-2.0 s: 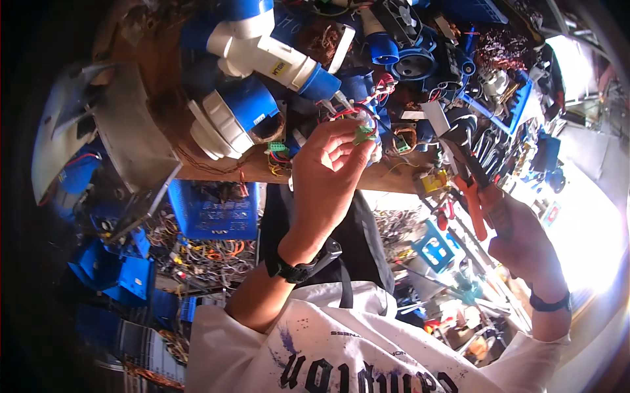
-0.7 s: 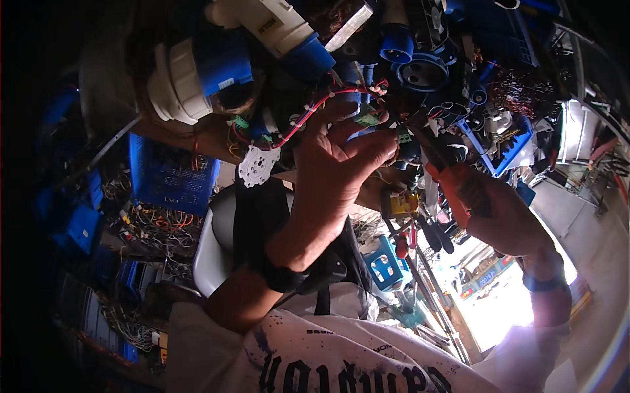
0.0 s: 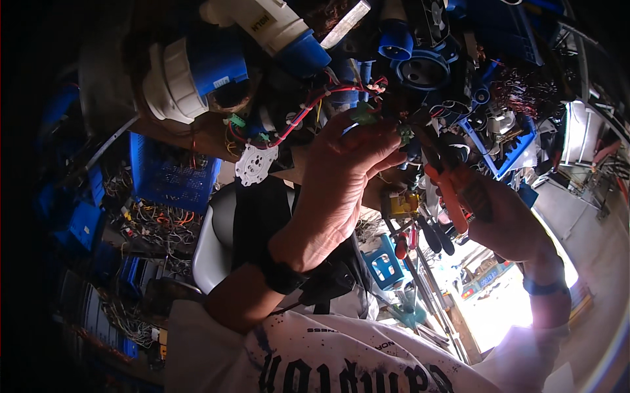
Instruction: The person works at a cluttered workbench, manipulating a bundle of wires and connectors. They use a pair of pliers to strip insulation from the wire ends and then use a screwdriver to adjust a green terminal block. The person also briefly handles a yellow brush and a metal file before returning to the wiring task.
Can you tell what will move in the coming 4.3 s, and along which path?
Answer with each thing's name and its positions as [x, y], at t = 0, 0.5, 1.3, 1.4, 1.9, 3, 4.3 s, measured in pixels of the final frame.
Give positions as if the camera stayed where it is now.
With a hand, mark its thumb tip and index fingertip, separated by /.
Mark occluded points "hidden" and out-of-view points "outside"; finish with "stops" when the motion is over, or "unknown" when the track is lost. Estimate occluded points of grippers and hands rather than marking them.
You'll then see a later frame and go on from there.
orange-handled pliers: [442, 169] [442, 171] [441, 174] [439, 176] [449, 187] [376, 178] [368, 172]
red wire bundle with green terminal blocks: [328, 94] [329, 93] [330, 94] [329, 94] [344, 89] [361, 100] [350, 102]
left hand: [393, 136]/[386, 117] [394, 140]/[385, 119] [389, 141]/[378, 124] [389, 143]/[377, 125] [384, 144]/[377, 122] [365, 139]/[372, 130] [374, 144]/[376, 133]
right hand: [476, 227]/[447, 176] [466, 229]/[447, 177] [461, 233]/[446, 183] [460, 233]/[446, 182] [455, 223]/[442, 202] [365, 200]/[379, 179] [345, 166]/[376, 167]

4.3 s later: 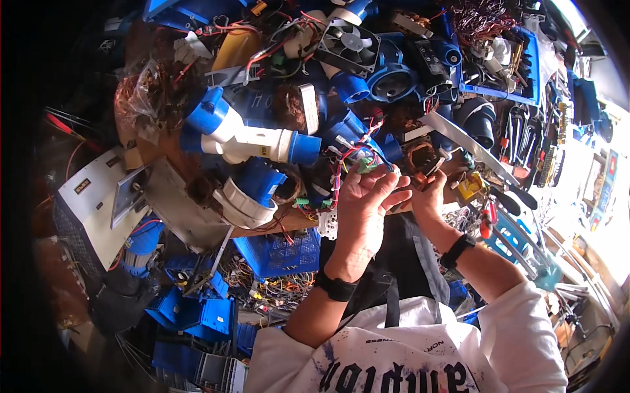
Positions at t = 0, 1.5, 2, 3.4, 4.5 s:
orange-handled pliers: [425, 177] [440, 170] hidden [397, 175] [381, 165]
red wire bundle with green terminal blocks: [354, 155] [372, 129] [352, 123] [335, 176] [326, 172]
left hand: [389, 173]/[388, 162] [384, 151]/[374, 151] [383, 146]/[370, 139] [345, 217]/[343, 189] [367, 224]/[361, 194]
right hand: [404, 183]/[430, 169] [415, 181]/[430, 171] [421, 182]/[428, 171] [374, 201]/[377, 173] [372, 189]/[361, 152]

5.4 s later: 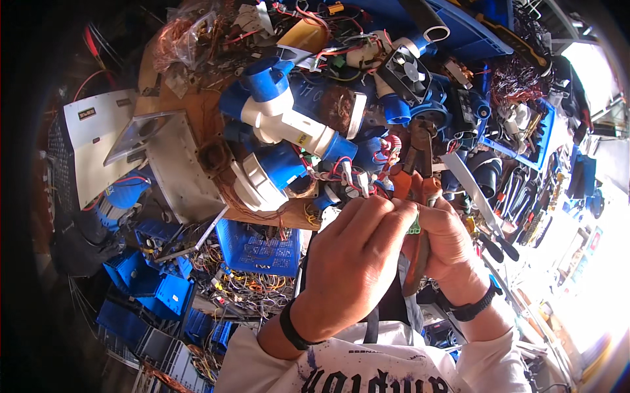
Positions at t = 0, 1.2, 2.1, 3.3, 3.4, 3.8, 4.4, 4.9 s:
orange-handled pliers: [417, 185] [417, 187] [418, 188] [428, 182] [427, 182] [431, 180] [445, 183] [439, 194]
red wire bundle with green terminal blocks: [372, 177] [371, 183] [371, 183] [382, 182] [382, 182] [383, 181] [388, 178] [384, 169]
left hand: [394, 232]/[413, 206] [392, 233]/[403, 210] [394, 233]/[404, 210] [406, 238]/[400, 211] [405, 237]/[398, 207] [400, 236]/[387, 198] [393, 226]/[387, 197] [371, 206]/[372, 185]
right hand: [406, 203]/[399, 173] [403, 204]/[396, 177] [405, 207]/[396, 176] [406, 195]/[408, 166] [406, 195]/[408, 167] [406, 195]/[408, 163] [431, 181]/[430, 164] [420, 199]/[440, 183]

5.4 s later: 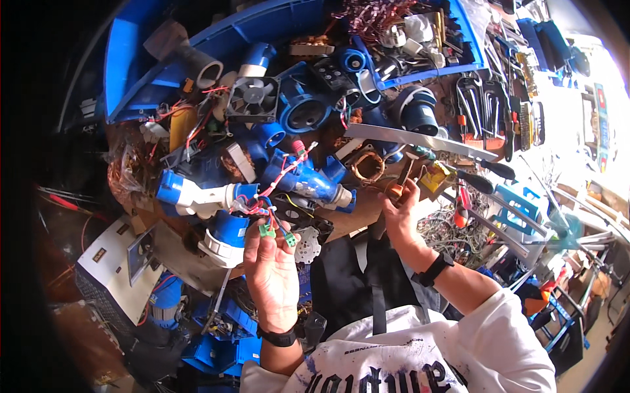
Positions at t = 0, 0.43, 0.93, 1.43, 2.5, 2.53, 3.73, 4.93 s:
orange-handled pliers: [400, 187] [374, 212] [379, 194] stops
red wire bundle with green terminal blocks: [270, 198] [281, 198] [292, 201] [284, 196] [291, 192] [293, 192] [305, 199] [303, 200]
silver T-handle socket wrench: hidden [495, 117] [495, 117] [495, 117] [493, 116] [492, 117] [514, 118] [483, 114]
left hand: [263, 240]/[262, 218] [269, 241]/[266, 218] [278, 244]/[276, 224] [264, 241]/[266, 216] [279, 236]/[279, 221] [282, 236]/[283, 220] [298, 246]/[297, 231] [298, 250]/[297, 232]
right hand: [380, 197]/[401, 180] [359, 209]/[380, 206] [363, 205]/[387, 195] [435, 264]/[436, 244] [490, 128]/[491, 130] [488, 127]/[490, 130] [516, 124]/[511, 126] [486, 131]/[484, 134]

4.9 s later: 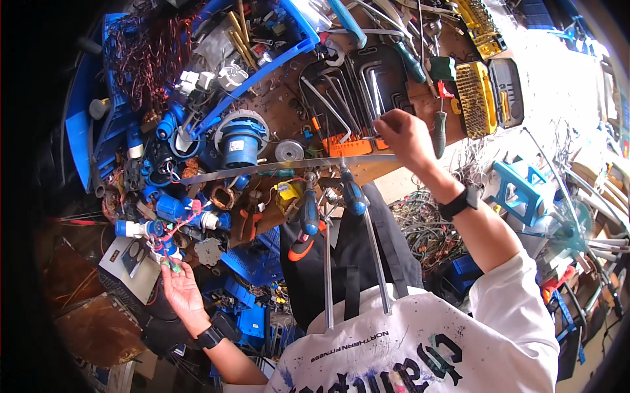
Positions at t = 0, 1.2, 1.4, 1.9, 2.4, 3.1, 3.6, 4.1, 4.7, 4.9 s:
silver T-handle socket wrench: [377, 98] [365, 103] stops
right hand: [377, 123]/[382, 126] [395, 98]/[401, 99] [396, 97]/[396, 93] [396, 93]/[396, 94] [394, 89]/[392, 86] [399, 95]/[398, 91] [414, 113]/[412, 108] [417, 112]/[414, 105] [413, 107]/[411, 100] [414, 106]/[406, 93]

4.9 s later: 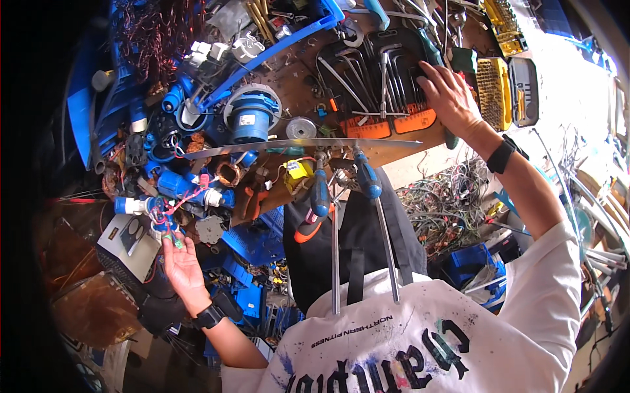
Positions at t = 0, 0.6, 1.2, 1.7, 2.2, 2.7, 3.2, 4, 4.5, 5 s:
right hand: [432, 94]/[425, 80] [431, 95]/[419, 79] [431, 95]/[420, 79] [428, 98]/[419, 81] [432, 98]/[423, 84] [436, 97]/[430, 86] [434, 92]/[431, 87] [432, 103]/[436, 93] [428, 95]/[430, 90] [423, 95]/[427, 90]

